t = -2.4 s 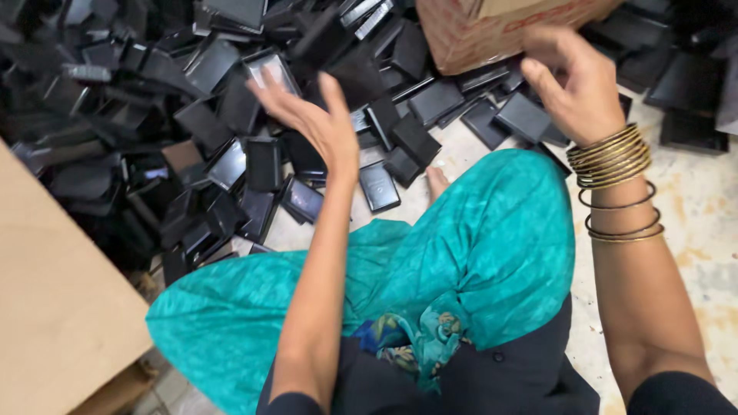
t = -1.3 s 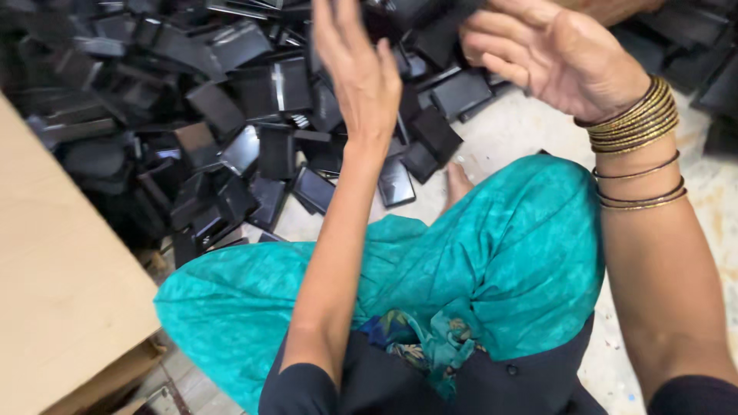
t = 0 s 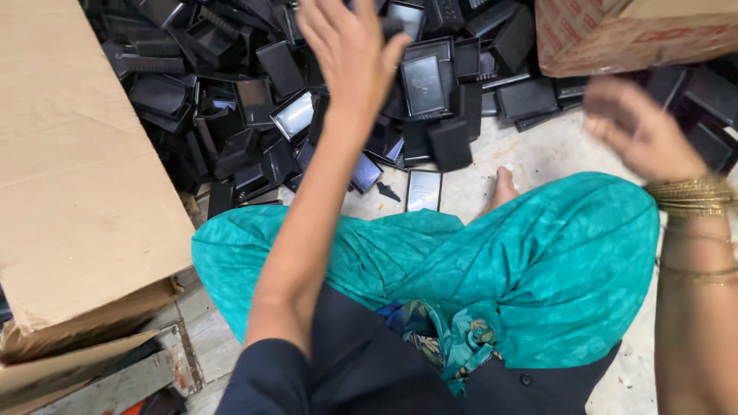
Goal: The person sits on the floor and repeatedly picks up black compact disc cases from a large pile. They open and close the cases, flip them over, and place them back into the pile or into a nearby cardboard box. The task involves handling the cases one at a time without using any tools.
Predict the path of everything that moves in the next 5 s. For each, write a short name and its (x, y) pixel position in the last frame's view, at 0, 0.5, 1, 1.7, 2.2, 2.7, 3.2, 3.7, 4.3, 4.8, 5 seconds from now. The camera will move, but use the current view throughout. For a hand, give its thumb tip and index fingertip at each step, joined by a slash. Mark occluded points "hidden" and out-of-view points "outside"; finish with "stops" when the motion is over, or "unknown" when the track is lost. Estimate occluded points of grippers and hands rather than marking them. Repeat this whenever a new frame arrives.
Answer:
shiny black plastic case half: (423, 191) (430, 169) hidden hidden hidden hidden hidden hidden hidden hidden hidden
black plastic case tray: hidden hidden hidden (703, 144) (703, 144) (692, 144) (577, 97) hidden hidden hidden hidden
left hand: (403, 37)/outside (443, 205)/(454, 163) (376, 90)/(304, 34) (368, 195)/(340, 150) (351, 196)/(329, 155) (354, 198)/(334, 161) (367, 193)/(352, 158) stops
right hand: (589, 135)/(594, 89) (467, 201)/(503, 170) (477, 193)/(505, 162) (548, 310)/(561, 272) (611, 277)/(631, 256) (628, 135)/(647, 115) (591, 116)/(607, 103) outside (659, 104)/(663, 70) (732, 164)/outside (708, 185)/(730, 186)

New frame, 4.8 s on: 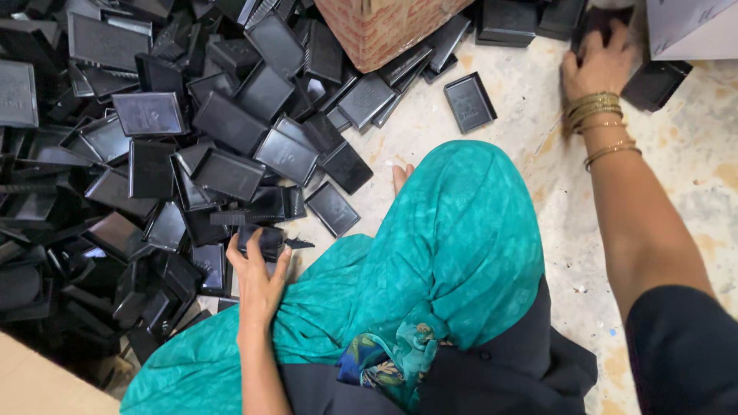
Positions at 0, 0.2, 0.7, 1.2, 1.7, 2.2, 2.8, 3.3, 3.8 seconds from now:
black plastic case tray: (657, 84) (657, 84) (657, 84) (622, 44) hidden hidden hidden hidden hidden
black plastic case half: (602, 29) (584, 66) hidden hidden hidden hidden hidden hidden hidden
shallow black plastic case tray: (469, 103) (469, 103) (469, 103) (469, 103) (469, 103) (469, 103) (484, 85) hidden hidden
black plastic case half: hidden hidden hidden (557, 26) (562, 25) (545, 59) hidden hidden hidden
left hand: (288, 251)/(259, 227) (289, 253)/(258, 230) (285, 258)/(255, 234) (292, 255)/(262, 230) (293, 255)/(267, 228) (296, 255)/(271, 228) (219, 249)/(191, 234) (235, 238)/(223, 224) (283, 220)/(270, 182)
right hand: (565, 58)/(584, 45) (558, 84)/(574, 75) (458, 78)/(470, 48) (586, 89)/(591, 82) (571, 33)/(601, 6) (545, 67)/(548, 50) (494, 108)/(502, 103) (415, 64)/(420, 57) (424, 92)/(438, 92)

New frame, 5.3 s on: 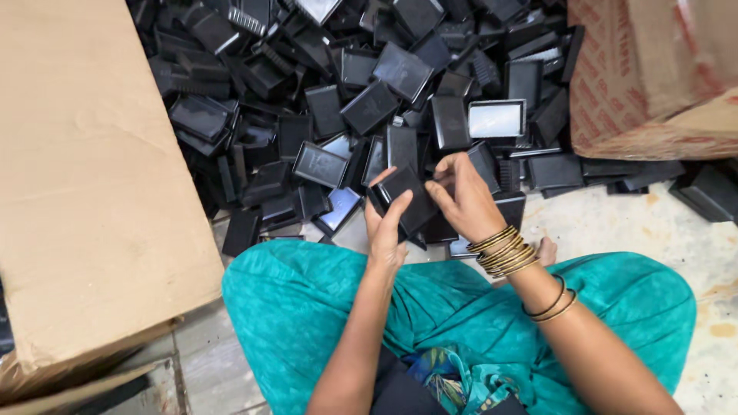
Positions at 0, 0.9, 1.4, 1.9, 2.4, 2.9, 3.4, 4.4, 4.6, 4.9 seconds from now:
black plastic case: (404, 199) (397, 208) (387, 232) hidden hidden hidden hidden hidden hidden hidden
black plastic case lid: (401, 150) (401, 150) (401, 150) (401, 150) (401, 150) (405, 153) (413, 177) (401, 192) (397, 201) (393, 199)
ribbed black plastic case base: hidden hidden hidden hidden hidden (380, 166) (391, 186) (384, 203) stops
left hand: (409, 194)/(394, 170) (363, 193)/(383, 165) (330, 195)/(355, 209) (316, 196)/(338, 175) (349, 185)/(365, 180) (377, 179)/(370, 164) (376, 179)/(374, 168) (352, 184)/(371, 160) (359, 184)/(370, 159) (352, 188)/(363, 159)
right hand: (429, 187)/(441, 173) (398, 233)/(404, 179) (395, 250)/(396, 221) (577, 87)/(573, 97) (460, 198)/(481, 157) (402, 168)/(421, 141) (418, 177)/(414, 165) (399, 203)/(411, 176) (392, 216)/(402, 169) (385, 222)/(393, 167)

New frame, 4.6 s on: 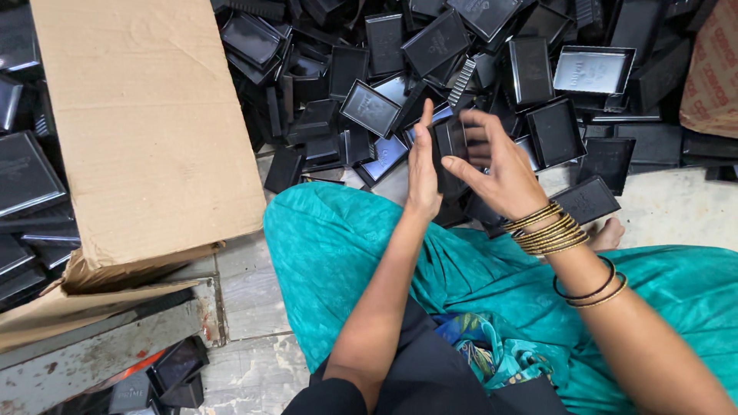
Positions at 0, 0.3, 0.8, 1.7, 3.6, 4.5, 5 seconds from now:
black plastic case lid: (453, 152) (451, 149) (439, 183) hidden hidden hidden hidden
ribbed black plastic case base: (444, 157) (444, 153) (436, 186) hidden hidden hidden hidden
black plastic case: hidden hidden hidden hidden hidden (478, 128) (459, 147)
left hand: (414, 128)/(428, 102) (407, 131)/(421, 101) (387, 128)/(416, 153) (530, 170)/(519, 180) (485, 146)/(486, 149) (448, 131)/(458, 109) (419, 130)/(445, 105)
right hand: (446, 167)/(466, 116) (439, 172)/(457, 110) (446, 202)/(453, 174) (497, 41)/(505, 3) unknown

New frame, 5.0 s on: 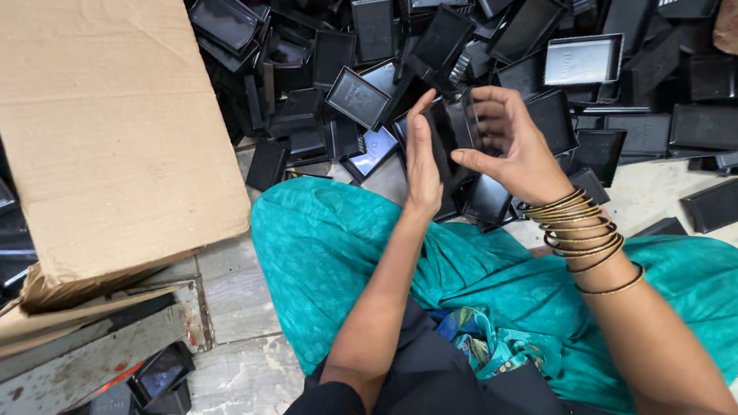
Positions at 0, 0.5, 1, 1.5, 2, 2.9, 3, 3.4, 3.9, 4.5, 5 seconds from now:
black plastic case: (452, 136) (448, 137) (446, 140) (427, 175) (350, 231) hidden hidden hidden hidden hidden hidden
left hand: (411, 119)/(437, 91) (414, 122)/(439, 91) (413, 125)/(437, 93) (377, 122)/(398, 145) (243, 172)/(259, 130) (285, 117)/(287, 118) (306, 123)/(305, 124) (395, 112)/(394, 114) (478, 169)/(477, 167) (473, 167)/(472, 166) (512, 206)/(523, 185)
right hand: (456, 162)/(476, 95) (440, 166)/(463, 93) (437, 176)/(453, 103) (429, 194)/(431, 162) (347, 264)/(338, 216) unknown

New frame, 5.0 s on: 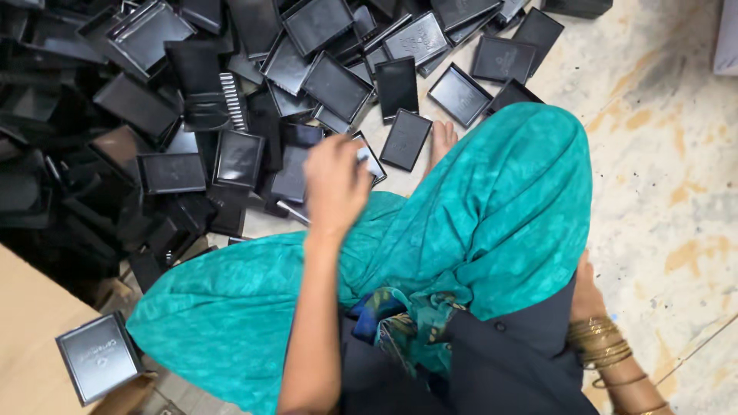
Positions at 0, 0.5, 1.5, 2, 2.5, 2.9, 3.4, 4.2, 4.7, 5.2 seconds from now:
ribbed black plastic case base: hidden hidden hidden hidden (327, 193) (345, 177) (208, 121) hidden hidden hidden
black plastic case half: hidden hidden hidden hidden hidden hidden hidden (482, 64) (470, 46) hidden
left hand: (367, 167)/(361, 144) (391, 140)/(360, 98) (387, 161)/(377, 131) (385, 151)/(386, 133) (264, 149)/(200, 144) (385, 180)/(361, 151) (276, 146)/(234, 138) (475, 109)/(483, 91) (461, 85)/(467, 68) (289, 41)/(245, 2)
right hand: (557, 259)/(566, 242) (568, 11)/outside (476, 96)/(477, 53) (507, 3)/outside (554, 113)/(561, 102) (550, 135)/(556, 124) outside (554, 178)/(555, 148) (468, 50)/(478, 56) unknown

